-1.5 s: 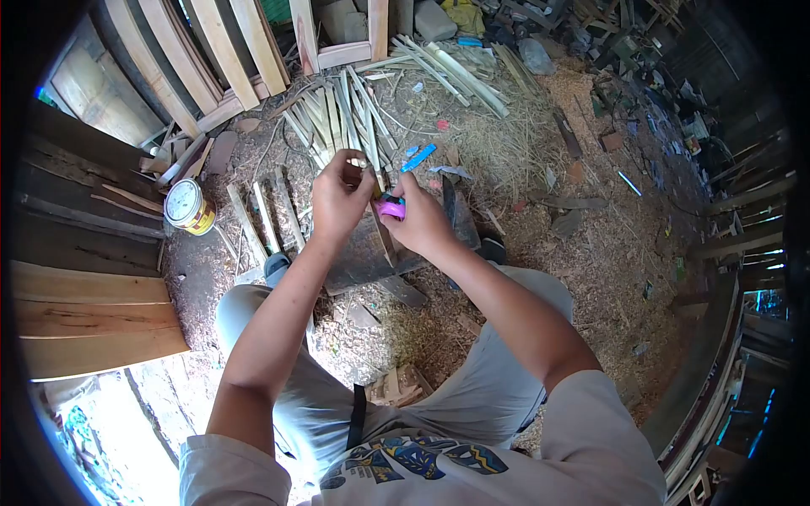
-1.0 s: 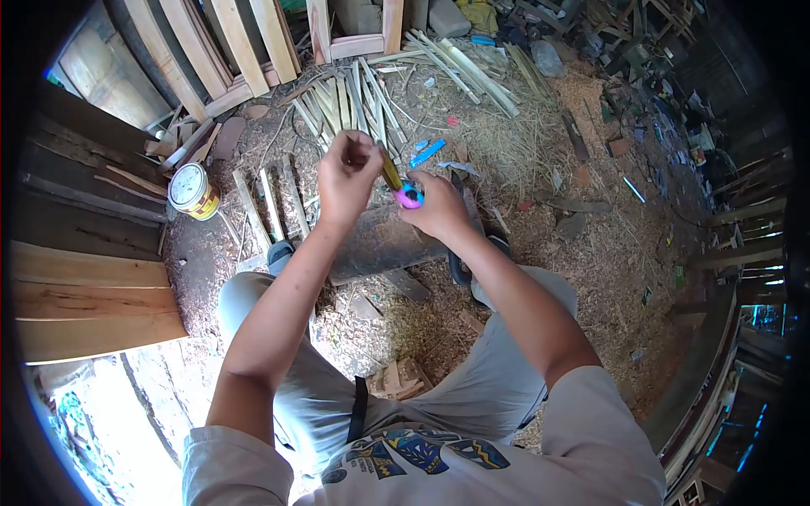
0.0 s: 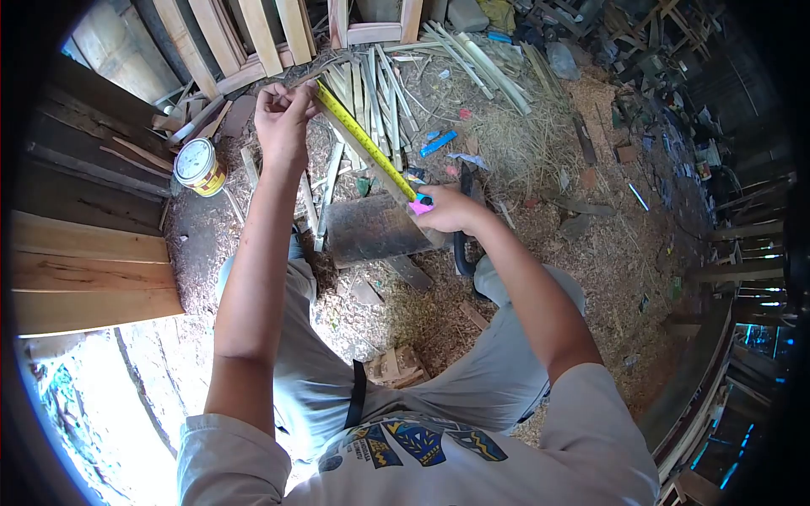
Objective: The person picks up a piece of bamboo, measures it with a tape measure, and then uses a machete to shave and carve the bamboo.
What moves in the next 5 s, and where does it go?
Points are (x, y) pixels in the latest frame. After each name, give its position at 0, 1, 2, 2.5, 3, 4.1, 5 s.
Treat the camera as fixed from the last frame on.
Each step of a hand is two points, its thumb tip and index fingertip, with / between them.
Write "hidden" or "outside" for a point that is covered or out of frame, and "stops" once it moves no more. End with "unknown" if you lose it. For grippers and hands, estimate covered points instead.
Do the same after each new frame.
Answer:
flat bamboo strip: (371, 162) (385, 139) (346, 115) (339, 122) (334, 122) (369, 156) (390, 106)
pink tape measure: (421, 204) (422, 181) (430, 184) (430, 185) (431, 183) (435, 221) (435, 221)
black-handled machete: (461, 234) (461, 234) (461, 234) (461, 234) (461, 234) (464, 209) (480, 187)
left hand: (306, 83)/(289, 91) (401, 166)/(396, 174) (349, 113)/(355, 117) (329, 113)/(336, 113) (322, 121)/(328, 122) (366, 189)/(362, 187) (378, 170)/(372, 163)
right hand: (420, 222)/(415, 195) (416, 196)/(425, 186) (426, 202)/(435, 186) (427, 202)/(433, 190) (419, 200)/(428, 190) (438, 236)/(444, 224) (465, 189)/(466, 200)

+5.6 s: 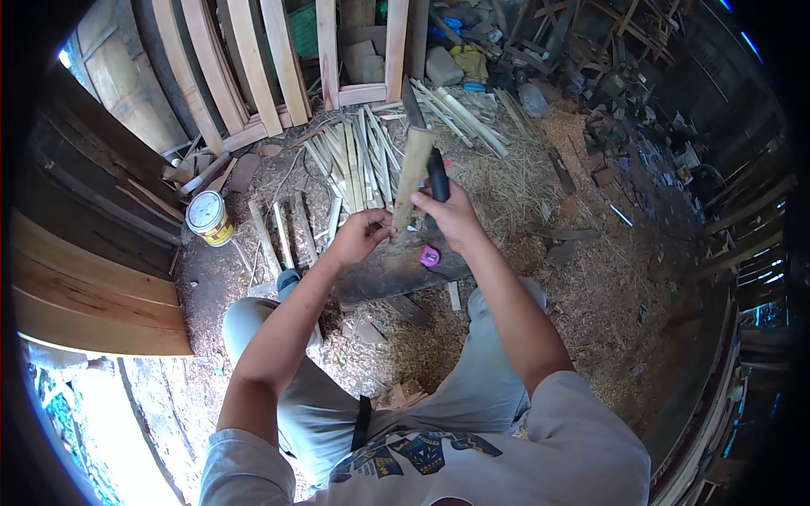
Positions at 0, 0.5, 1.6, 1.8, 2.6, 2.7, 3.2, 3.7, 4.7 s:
flat bamboo strip: (410, 180) (396, 220) (388, 219) (386, 225) (388, 231) (389, 232) (392, 237) stops
black-handled machete: (427, 142) (410, 172) (437, 155) (440, 166) (421, 188) (423, 181) (407, 192) (404, 197) (411, 189)
left hand: (394, 233)/(393, 227) (370, 167)/(368, 160) (381, 189)/(384, 185) (381, 195)/(384, 193) (385, 204)/(382, 203) (388, 207)/(385, 210) (392, 214)/(389, 220) (397, 218)/(391, 225) (398, 218)/(391, 225)
right hand: (413, 196)/(422, 187) (398, 214)/(409, 209) (429, 188)/(425, 184) (434, 201)/(435, 202) (427, 218)/(426, 235) (425, 217)/(424, 231) (421, 215)/(413, 238) (418, 217)/(415, 242) (421, 210)/(413, 235)

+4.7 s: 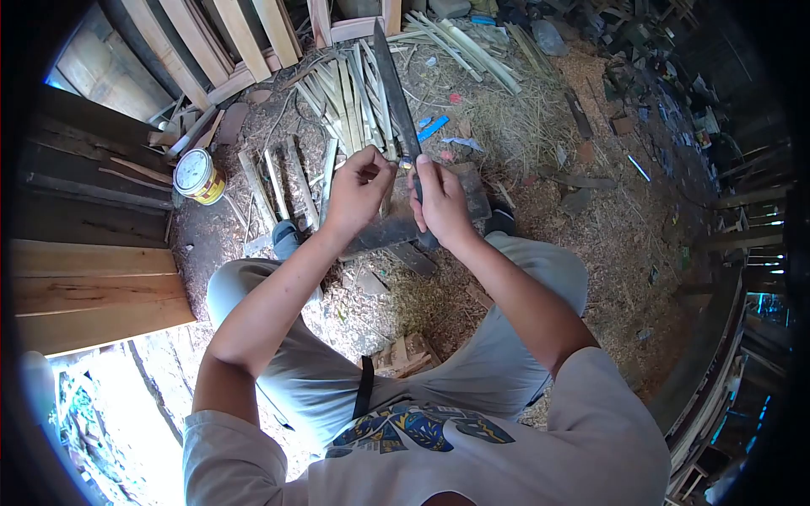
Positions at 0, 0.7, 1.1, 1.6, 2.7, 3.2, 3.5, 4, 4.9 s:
black-handled machete: (408, 130) (406, 134) (396, 138) (408, 137) (400, 143) (406, 137) (408, 136) (398, 146) (390, 151)
right hand: (420, 158)/(411, 188) (421, 160)/(413, 190) (414, 168)/(409, 199) (420, 163)/(413, 199) (418, 165)/(410, 200) (418, 164)/(414, 201) (422, 160)/(416, 198) (416, 169)/(414, 204) (406, 173)/(402, 210)

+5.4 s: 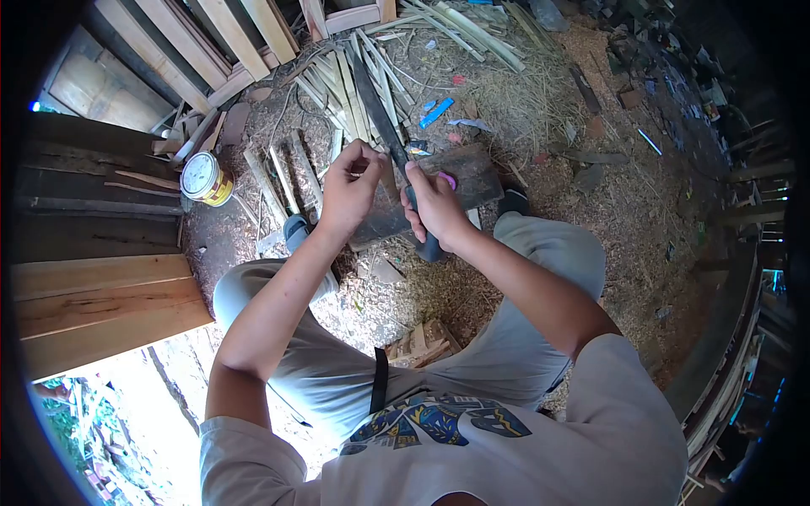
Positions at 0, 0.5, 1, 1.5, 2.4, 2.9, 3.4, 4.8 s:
flat bamboo strip: (389, 178) (383, 176) (375, 177) (361, 175) (349, 178) (352, 186) (351, 185) (320, 185)
black-handled machete: (390, 137) (389, 143) (382, 159) (372, 170) (368, 184) (390, 203) (383, 200) (385, 218)
left hand: (381, 157)/(377, 166) (373, 156)/(370, 166) (358, 156)/(353, 166) (343, 158)/(341, 165) (320, 168)/(320, 159) (322, 176)/(321, 171) (321, 176)/(321, 172) (285, 166)/(289, 160)
right hand: (409, 163)/(407, 201) (407, 166)/(407, 207) (399, 181)/(400, 220) (389, 195)/(396, 229) (383, 205)/(396, 237) (399, 221)/(409, 251) (399, 219)/(407, 248) (394, 232)/(395, 259)

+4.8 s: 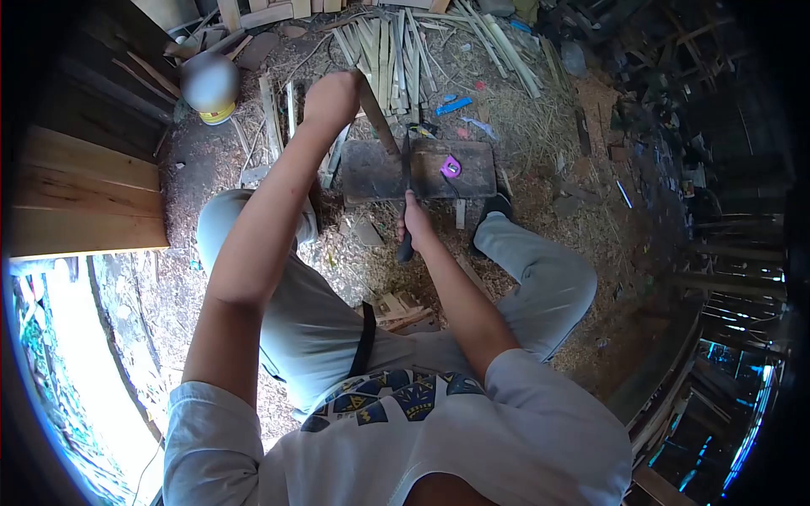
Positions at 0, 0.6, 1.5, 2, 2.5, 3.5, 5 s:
flat bamboo strip: (376, 118) (375, 121) (383, 128) (376, 123) (394, 131) (387, 148) (384, 148)
black-handled machete: (406, 175) (416, 189) (411, 191) (405, 178) (413, 184) (416, 162) (419, 152)
left hand: (353, 87)/(356, 84) (358, 92)/(358, 88) (367, 99)/(371, 93) (359, 101)/(360, 94) (383, 93)/(389, 93) (369, 104)/(367, 123) (368, 100)/(372, 121)
right hand: (411, 189)/(403, 215) (416, 206)/(411, 231) (409, 205)/(401, 230) (399, 193)/(393, 212) (410, 204)/(401, 226) (413, 182)/(397, 206) (416, 170)/(402, 193)

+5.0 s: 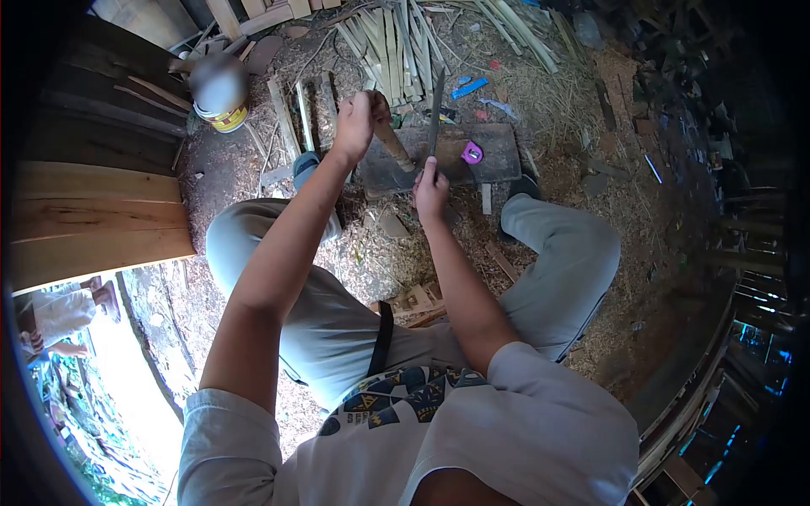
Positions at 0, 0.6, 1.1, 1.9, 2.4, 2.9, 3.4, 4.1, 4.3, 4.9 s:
black-handled machete: (433, 139) (420, 162) (423, 180) (425, 185) (434, 140) (421, 167) (418, 181) (418, 161) (423, 191) (415, 181)
left hand: (368, 92)/(375, 113) (365, 93)/(375, 111) (353, 92)/(367, 111) (350, 92)/(369, 106) (358, 96)/(374, 110) (348, 95)/(356, 114) (350, 100)/(354, 119) (357, 93)/(369, 110) (347, 93)/(360, 109) (349, 96)/(362, 112)
right hand: (432, 159)/(420, 184) (420, 181)/(416, 207) (424, 195)/(424, 218) (427, 203)/(431, 228) (435, 156)/(417, 180) (423, 184)/(418, 209) (419, 193)/(415, 218) (421, 180)/(415, 205) (422, 205)/(425, 230) (419, 191)/(419, 217)

